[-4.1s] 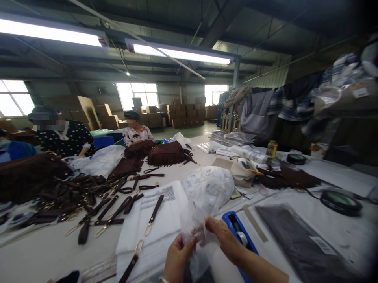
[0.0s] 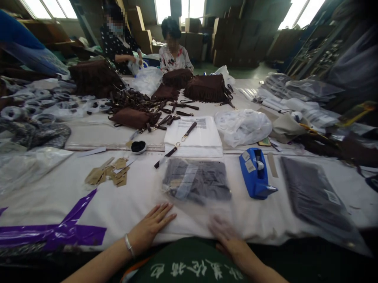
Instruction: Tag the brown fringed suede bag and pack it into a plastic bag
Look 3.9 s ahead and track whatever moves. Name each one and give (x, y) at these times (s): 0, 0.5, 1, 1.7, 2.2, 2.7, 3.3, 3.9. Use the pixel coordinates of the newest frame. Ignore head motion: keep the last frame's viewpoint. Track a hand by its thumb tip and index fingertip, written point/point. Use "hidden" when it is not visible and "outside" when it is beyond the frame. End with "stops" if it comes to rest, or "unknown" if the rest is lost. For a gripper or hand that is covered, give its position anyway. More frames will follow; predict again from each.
clear plastic bag: (197, 191) (196, 190) (194, 202) (191, 200) stops
brown fringed suede bag: (197, 181) (197, 181) (195, 195) (191, 197) stops
piece of clear tape: hidden hidden hidden hidden (273, 189) (274, 194) (191, 181) hidden
left hand: (156, 228)/(176, 216) (151, 239)/(166, 217) (151, 202)/(153, 207) (185, 197)/(181, 197) (186, 197)/(181, 195) (185, 196)/(181, 195) (184, 195)/(180, 197) (170, 197)/(169, 196)
right hand: (219, 244)/(209, 230) (241, 223)/(223, 213) (227, 210)/(223, 208) (266, 197)/(261, 196) (277, 193)/(272, 194) (280, 193)/(288, 185) (203, 195)/(193, 178) (200, 176)/(198, 175)

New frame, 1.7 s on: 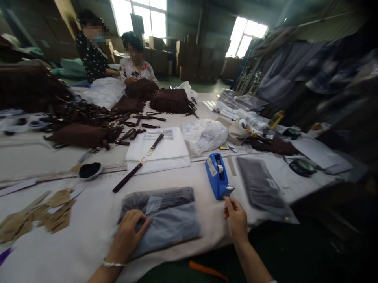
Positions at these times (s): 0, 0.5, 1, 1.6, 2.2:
piece of clear tape: hidden (232, 189) (233, 193) (157, 200) hidden
left hand: (151, 221)/(147, 221) (152, 220)/(147, 219) (151, 219)/(147, 219) (150, 218)/(145, 222) (133, 225)/(131, 225)
right hand: (227, 198)/(224, 198) (235, 193)/(233, 193) (236, 192)/(242, 183) (171, 212)/(158, 196) (166, 192)/(164, 191)

